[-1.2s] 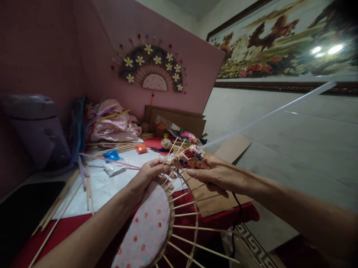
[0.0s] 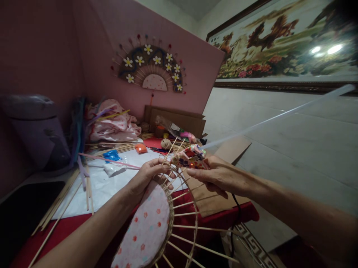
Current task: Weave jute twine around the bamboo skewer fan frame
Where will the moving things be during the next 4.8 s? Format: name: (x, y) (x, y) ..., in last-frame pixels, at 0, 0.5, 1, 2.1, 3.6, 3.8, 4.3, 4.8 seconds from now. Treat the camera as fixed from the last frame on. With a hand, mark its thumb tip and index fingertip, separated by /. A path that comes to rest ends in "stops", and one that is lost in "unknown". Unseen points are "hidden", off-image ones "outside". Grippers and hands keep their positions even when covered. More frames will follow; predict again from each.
floral hot glue gun: (190, 157) (207, 144) (221, 162) (211, 167) stops
right hand: (188, 170)/(204, 181) (205, 157)/(206, 167) (220, 162)/(218, 163) (176, 170)/(176, 169) (175, 168)/(175, 168) (176, 167)/(176, 168) (176, 167)/(174, 173) (175, 166)/(175, 172)

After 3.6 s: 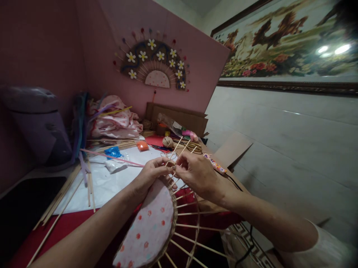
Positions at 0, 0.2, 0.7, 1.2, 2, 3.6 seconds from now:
jute twine strand: (174, 165) (175, 165) (174, 165) (174, 164) (177, 165) (181, 168)
right hand: (178, 166)/(178, 166) (179, 165)/(179, 167) (179, 165)/(177, 171) (178, 164)/(177, 170) (182, 163)/(175, 167) (248, 132)/(255, 137)

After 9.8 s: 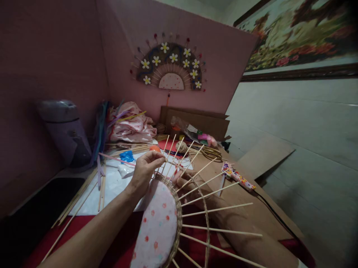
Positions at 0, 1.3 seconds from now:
right hand: (235, 228)/(208, 194) (214, 208)/(193, 186)

